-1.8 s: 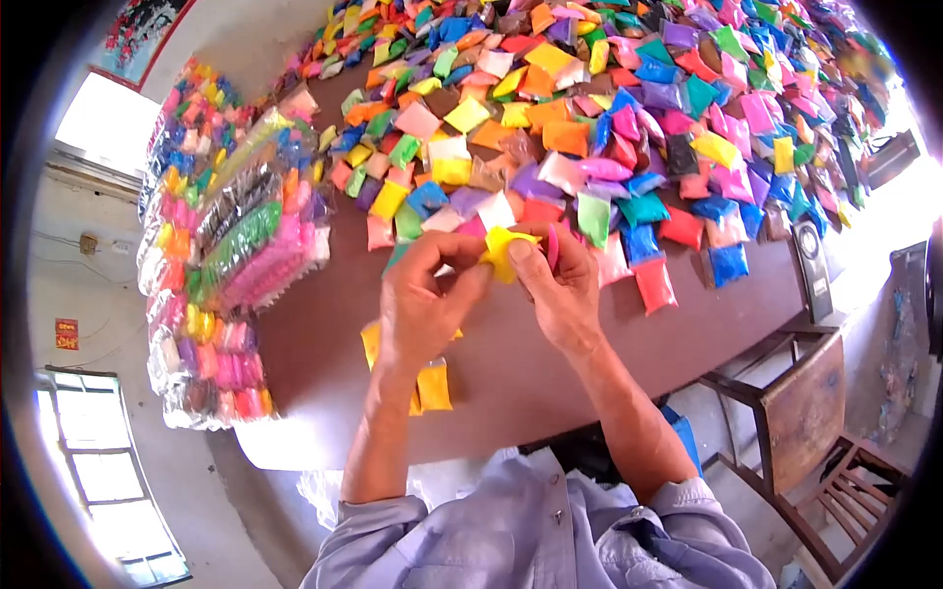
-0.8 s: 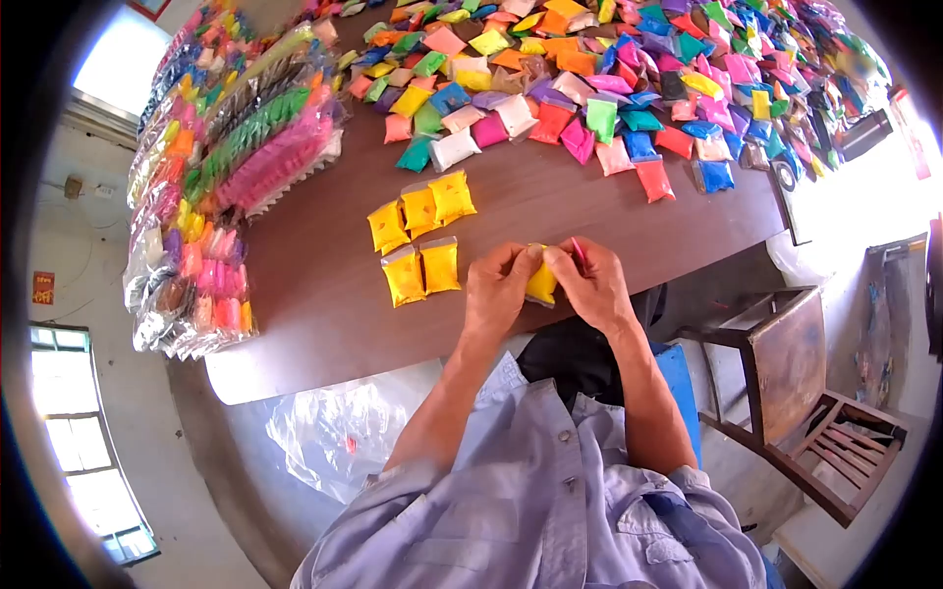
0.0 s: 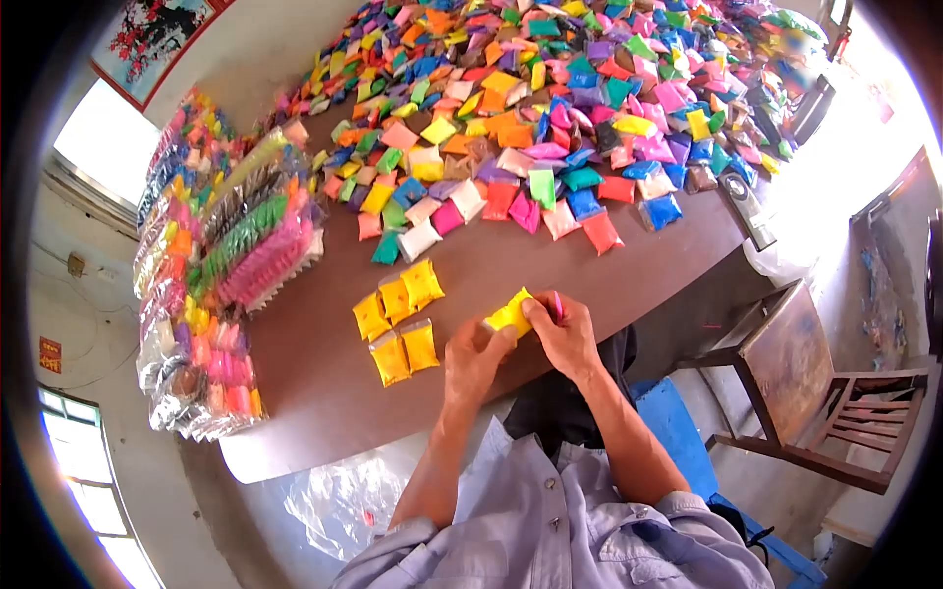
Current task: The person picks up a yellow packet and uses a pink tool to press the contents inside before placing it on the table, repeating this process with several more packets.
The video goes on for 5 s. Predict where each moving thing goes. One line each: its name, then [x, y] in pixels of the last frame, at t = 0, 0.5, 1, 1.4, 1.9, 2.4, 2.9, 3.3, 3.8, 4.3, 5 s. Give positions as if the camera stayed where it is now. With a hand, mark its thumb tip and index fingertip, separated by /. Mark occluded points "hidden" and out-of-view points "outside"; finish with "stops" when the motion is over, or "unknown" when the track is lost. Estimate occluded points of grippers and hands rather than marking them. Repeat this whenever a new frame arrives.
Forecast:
lemon yellow packet: [510, 315] [507, 322] [514, 323] [520, 319] [525, 317] [527, 326] [518, 322] [513, 313] [474, 213] [489, 149] [489, 149]
small pink tool: [557, 306] [549, 309] [550, 311] [555, 308] [558, 307] [558, 308] [553, 306] [554, 309] [557, 313] [556, 310] [494, 233]
left hand: [505, 325]/[502, 326] [507, 331]/[505, 333] [505, 329]/[503, 335] [499, 318]/[503, 321] [501, 321]/[504, 326] [510, 324]/[508, 331] [516, 330]/[508, 328] [514, 331]/[506, 330] [484, 228]/[480, 225] [500, 233]/[496, 230] [336, 219]/[346, 228]
right hand: [529, 305]/[525, 304] [517, 313]/[515, 312] [519, 314]/[518, 312] [522, 312]/[522, 312] [524, 312]/[522, 311] [524, 309]/[521, 308] [525, 303]/[520, 310] [526, 305]/[520, 301] [530, 305]/[522, 305] [524, 304]/[517, 306] [472, 231]/[473, 237]

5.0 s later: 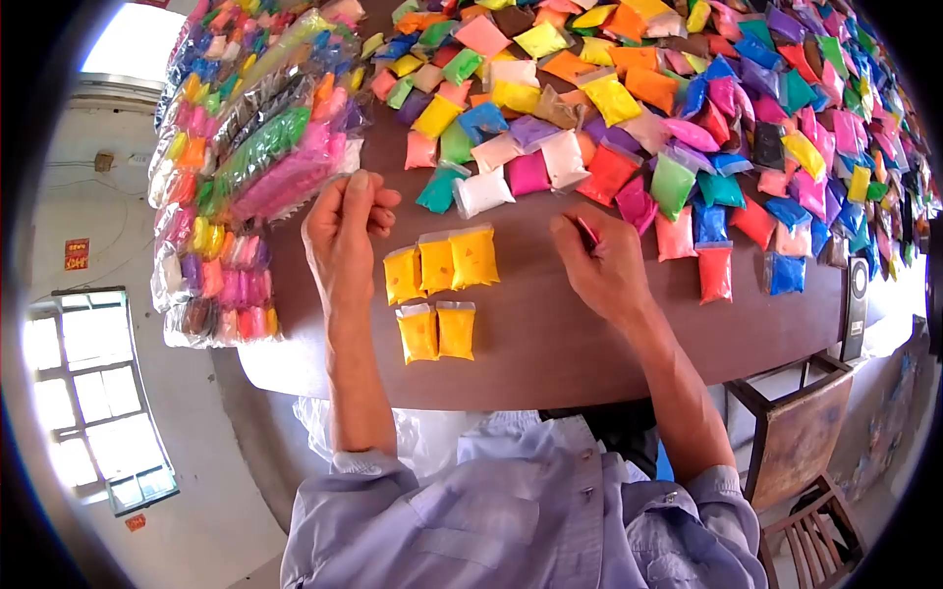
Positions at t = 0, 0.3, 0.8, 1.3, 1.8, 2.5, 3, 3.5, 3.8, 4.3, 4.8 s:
small pink tool: [589, 234] [540, 206] [529, 211] [522, 210] [528, 212] [526, 207] [612, 183] [659, 322] [642, 370] [648, 370] [687, 425]
golden yellow packet: hidden hidden hidden hidden outside outside [556, 35] [600, 330] [598, 361] [616, 357] [621, 383]
left hand: [359, 176]/[376, 183] [371, 139]/[386, 151] [504, 18]/outside outside [723, 59]/[701, 13] outside [523, 17]/[545, 15] [592, 293]/[597, 286] [601, 322]/[596, 318] [585, 330]/[578, 320] [646, 440]/[654, 419]
right hand: [559, 224]/[558, 227] [519, 198]/[518, 197] [512, 204]/[512, 197] [506, 211]/[508, 195] [510, 209]/[509, 187] [512, 206]/[515, 192] [566, 160]/[551, 155] [628, 299]/[615, 300] [609, 356]/[606, 345] [625, 360]/[641, 338] [684, 403]/[649, 370]

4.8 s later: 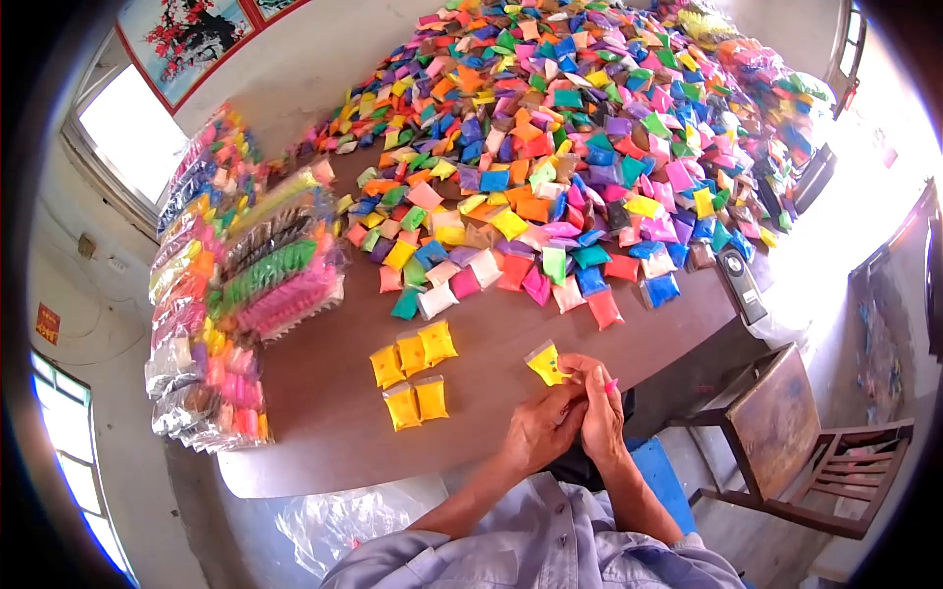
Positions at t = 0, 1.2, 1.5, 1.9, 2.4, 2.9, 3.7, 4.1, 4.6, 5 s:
small pink tool: [610, 386] [565, 380] [555, 378] [555, 369] [555, 358] [554, 347] [560, 375] stops
golden yellow packet: [547, 364] [550, 368] [552, 367] [556, 366] [558, 371] [558, 372] stops
left hand: [585, 404]/[583, 387] [536, 385]/[533, 380] [544, 391]/[545, 383] [543, 375]/[543, 373] [536, 369]/[537, 366] [541, 355]/[541, 352] [547, 384]/[546, 384] [549, 388]/[549, 387] [547, 388]/[546, 389] [542, 380]/[546, 377]
right hand: [596, 367]/[567, 362] [556, 395]/[560, 379] [557, 398]/[561, 383] [559, 394]/[563, 379] [561, 396]/[565, 385] [561, 397]/[565, 385] [565, 397]/[570, 389] stops

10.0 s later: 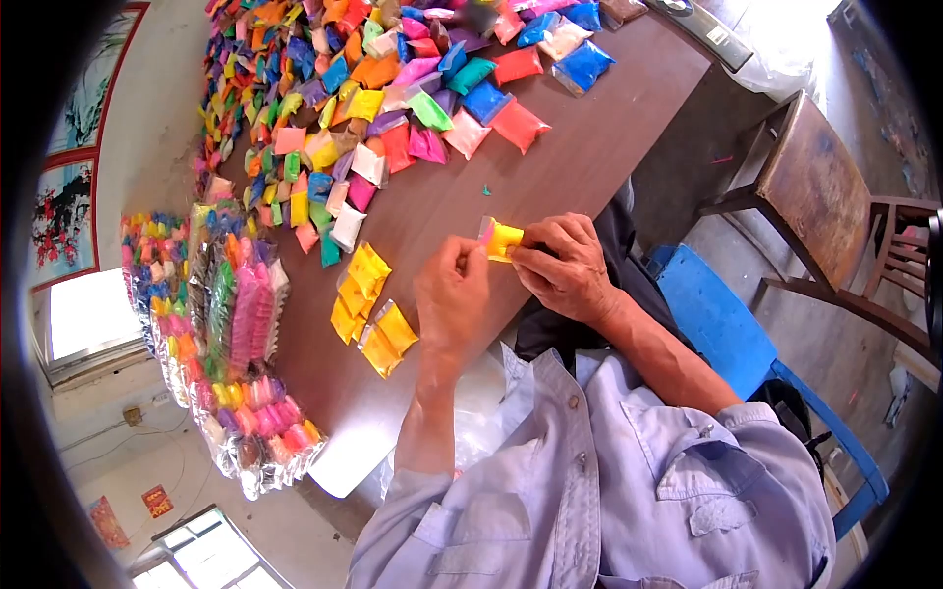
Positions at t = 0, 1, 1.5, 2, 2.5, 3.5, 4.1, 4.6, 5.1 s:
small pink tool: [488, 234] [465, 220] [540, 255] [543, 223] [556, 239] [542, 224] [554, 238] [536, 229] [540, 233]
golden yellow packet: [501, 240] [558, 208] [556, 250] [561, 248] stops
left hand: [486, 250]/[480, 255] [461, 238]/[458, 237] [531, 274]/[525, 268] [532, 248]/[528, 245] [550, 258]/[546, 257] [531, 248]/[529, 246] [543, 252]/[538, 254] [528, 243]/[523, 245] [536, 243]/[531, 246]
right hand: [520, 263]/[517, 256] [592, 207]/[574, 195] [568, 246]/[561, 238] [568, 243]/[573, 241] [575, 237]/[580, 239] [564, 243]/[569, 265] stops

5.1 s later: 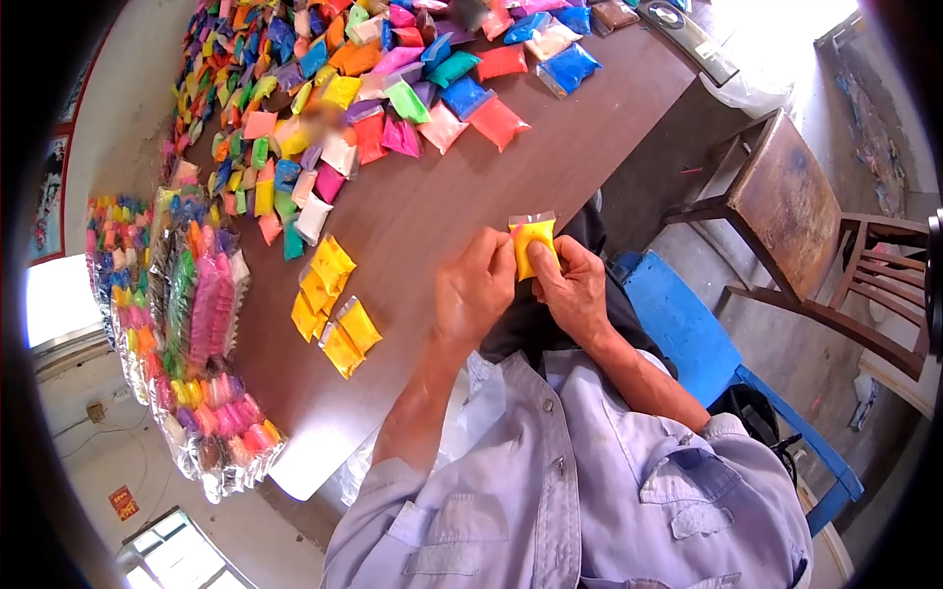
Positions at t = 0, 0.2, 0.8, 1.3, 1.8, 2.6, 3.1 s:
left hand: [509, 243]/[504, 246] [512, 250]/[506, 253] [508, 247]/[504, 247] [513, 253]/[511, 252] [505, 250]/[502, 251] [514, 262]/[507, 271] [503, 259]/[499, 261]

